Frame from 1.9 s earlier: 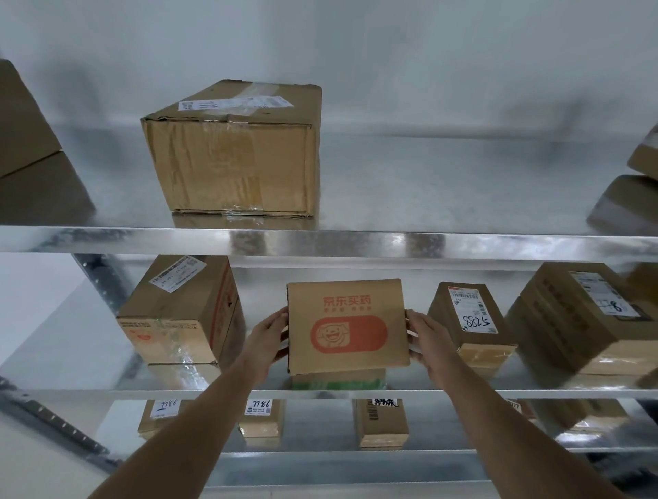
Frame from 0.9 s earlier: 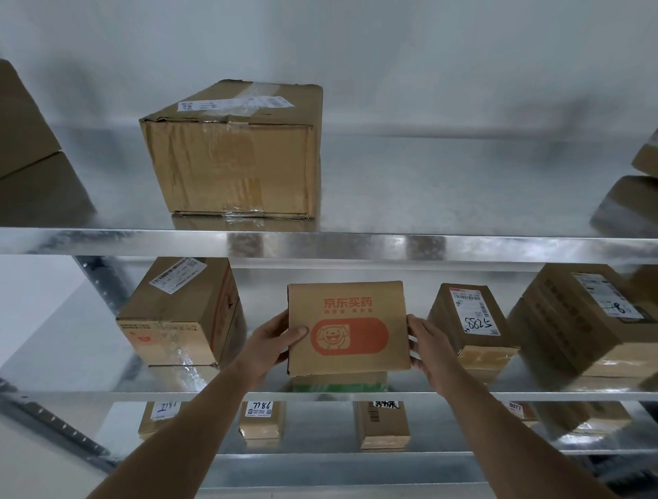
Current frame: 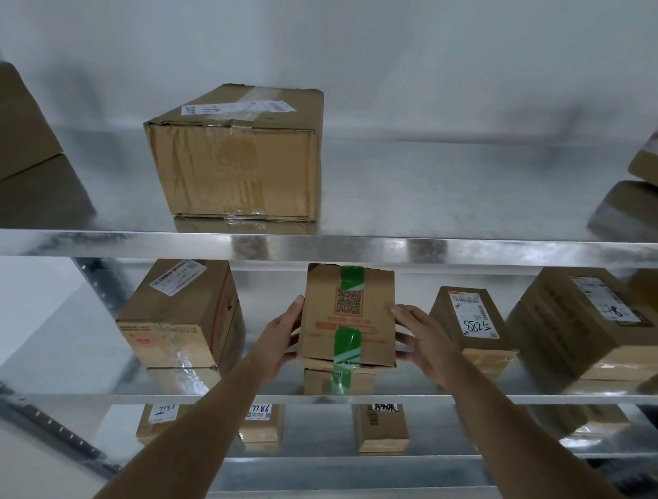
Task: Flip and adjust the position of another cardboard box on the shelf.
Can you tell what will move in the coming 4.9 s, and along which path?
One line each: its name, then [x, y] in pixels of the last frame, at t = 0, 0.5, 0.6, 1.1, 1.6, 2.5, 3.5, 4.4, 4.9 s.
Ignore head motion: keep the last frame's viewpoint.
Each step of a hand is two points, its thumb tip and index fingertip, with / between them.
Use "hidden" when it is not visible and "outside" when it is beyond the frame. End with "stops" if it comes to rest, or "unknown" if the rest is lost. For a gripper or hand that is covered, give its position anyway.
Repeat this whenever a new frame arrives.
cardboard box with green tape and red logo: [349, 317] [348, 327] [348, 327] [351, 328] [342, 326] [342, 344] [338, 344] [338, 321] [342, 329]
left hand: [301, 300]/[320, 313] [301, 315]/[313, 319] [301, 316]/[313, 321] [308, 315]/[309, 310] [295, 310]/[308, 307] [297, 337]/[302, 330] [299, 328]/[300, 329] [287, 309]/[308, 312] [292, 291]/[309, 318]
right hand: [391, 311]/[386, 314] [390, 321]/[384, 316] [390, 322]/[384, 316] [396, 314]/[385, 314] [387, 312]/[372, 311] [383, 336]/[373, 335] [381, 335]/[372, 329] [388, 317]/[369, 316] [388, 301]/[365, 315]

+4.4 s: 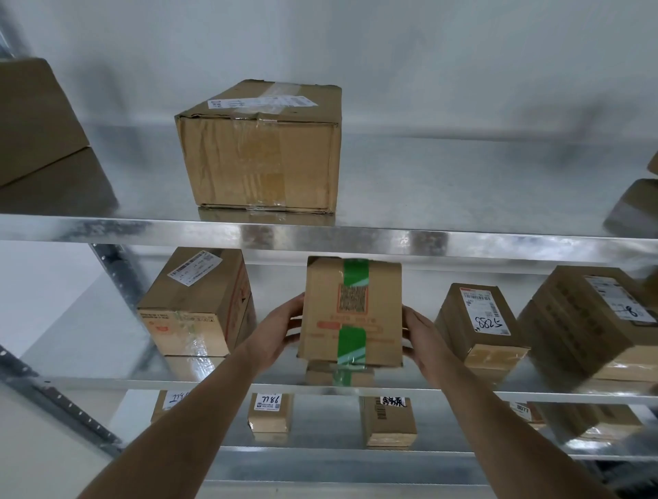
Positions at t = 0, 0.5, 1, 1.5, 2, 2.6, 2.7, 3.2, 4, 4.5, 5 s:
cardboard box with green tape and red logo: [352, 313] [355, 321] [353, 337] [353, 338] [349, 335] [353, 324] [352, 324] [347, 322] [346, 324] [344, 321] [356, 324]
left hand: [301, 300]/[322, 304] [307, 283]/[323, 310] [310, 302]/[321, 332] [308, 305]/[318, 331] [305, 301]/[318, 331] [335, 299]/[331, 319] [338, 308]/[331, 319] [343, 303]/[329, 326] [339, 312]/[327, 324] [325, 302]/[320, 318] [320, 299]/[329, 306]
right hand: [401, 310]/[381, 309] [401, 294]/[378, 308] [394, 314]/[378, 332] [393, 314]/[376, 332] [391, 313]/[374, 331] [366, 303]/[366, 315] [360, 306]/[363, 317] [350, 303]/[356, 322] [353, 309]/[358, 317] [377, 283]/[365, 309] [367, 301]/[398, 305]

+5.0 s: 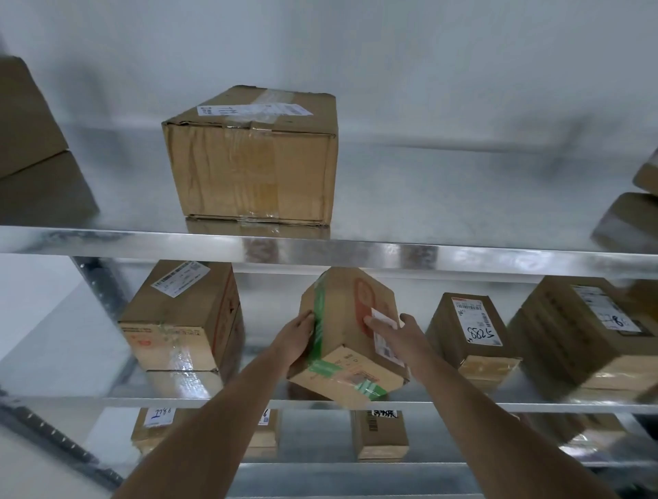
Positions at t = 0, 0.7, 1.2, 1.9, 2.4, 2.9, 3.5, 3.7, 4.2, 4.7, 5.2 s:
cardboard box with green tape and red logo: [349, 336] [343, 342] [344, 340] [343, 341] [352, 336] [345, 339] [334, 340] [334, 340] [333, 341] [334, 339] [353, 336]
left hand: [312, 311]/[321, 318] [340, 329]/[329, 336] [338, 327]/[326, 333] [337, 325]/[326, 331] [329, 317]/[326, 331] [319, 305]/[330, 343] [330, 328]/[318, 346] [327, 330]/[316, 345] [326, 328]/[314, 341] [326, 324]/[316, 339] [317, 328]/[299, 316]
right hand: [360, 313]/[391, 316] [353, 329]/[354, 340] [354, 330]/[353, 334] [354, 330]/[353, 335] [386, 312]/[380, 315] [350, 320]/[377, 313] [343, 327]/[344, 335] [344, 327]/[346, 333] [345, 329]/[346, 332] [343, 325]/[348, 336] [376, 310]/[405, 317]

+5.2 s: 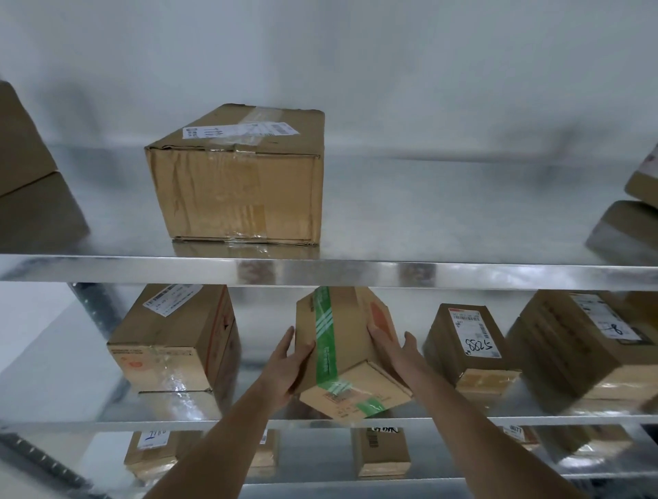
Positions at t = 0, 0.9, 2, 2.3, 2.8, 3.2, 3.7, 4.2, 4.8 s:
cardboard box with green tape and red logo: [349, 352] [336, 357] [335, 357] [335, 357] [340, 338] [344, 352] [343, 363] stops
left hand: [312, 345]/[294, 332] [336, 341]/[324, 356] [327, 342]/[320, 352] [326, 341]/[320, 352] [306, 298]/[311, 316] [320, 314]/[321, 329] [327, 331]/[320, 348] [332, 338]/[324, 351] [328, 337]/[323, 352]
right hand: [371, 325]/[401, 331] [340, 345]/[346, 351] [342, 342]/[345, 345] [341, 344]/[346, 349] [383, 293]/[372, 319] [366, 319]/[361, 330] [353, 332]/[361, 349] stops

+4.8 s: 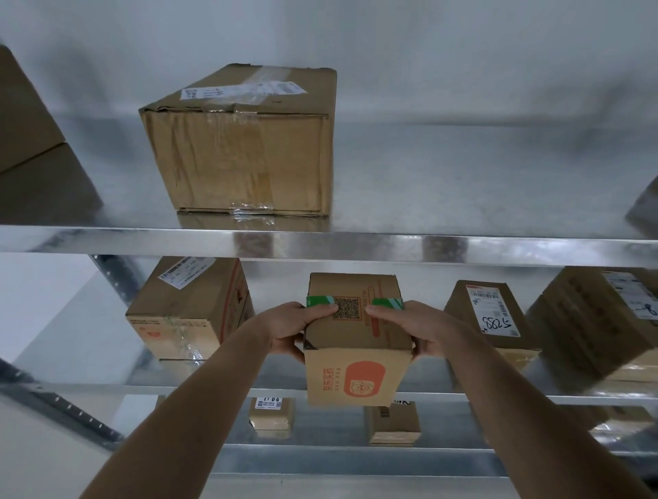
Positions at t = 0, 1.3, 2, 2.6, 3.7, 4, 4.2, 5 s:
cardboard box with green tape and red logo: [356, 339] [354, 339] [354, 337] [344, 306] [351, 333] stops
left hand: [339, 312]/[334, 327] [314, 329]/[327, 356] [310, 330]/[328, 357] [298, 300]/[311, 319] [342, 302]/[332, 314] [341, 311]/[333, 327] stops
right hand: [363, 313]/[370, 322] [398, 340]/[380, 350] [390, 346]/[374, 357] [388, 306]/[376, 321] [365, 301]/[369, 314] stops

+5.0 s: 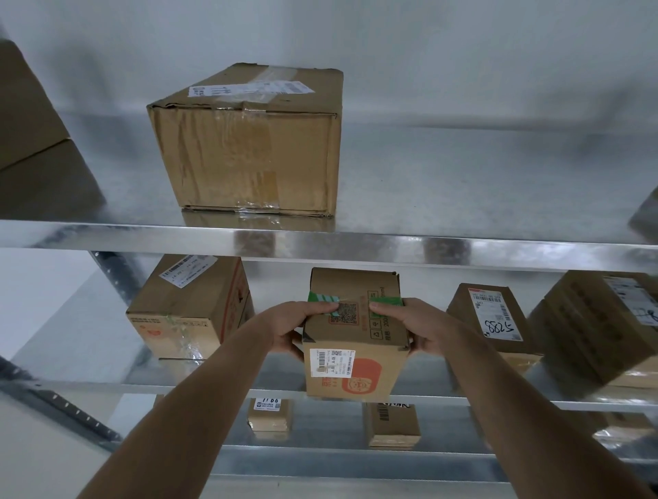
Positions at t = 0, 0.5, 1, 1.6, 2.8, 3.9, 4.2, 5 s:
cardboard box with green tape and red logo: [356, 334] [354, 334] [354, 335] [351, 328] [339, 304] [345, 312] [347, 312] [363, 320]
left hand: [342, 311]/[335, 323] [340, 309]/[335, 326] [340, 308]/[335, 325] [330, 293]/[328, 316] [291, 306]/[301, 324] [290, 303]/[306, 317] [291, 305]/[309, 320] [318, 297]/[338, 315]
right hand: [368, 307]/[368, 316] [369, 306]/[368, 316] [367, 306]/[369, 317] [391, 265]/[384, 297] [347, 310]/[389, 274] [385, 307]/[399, 302] [385, 267]/[384, 276] [409, 304]/[416, 315]

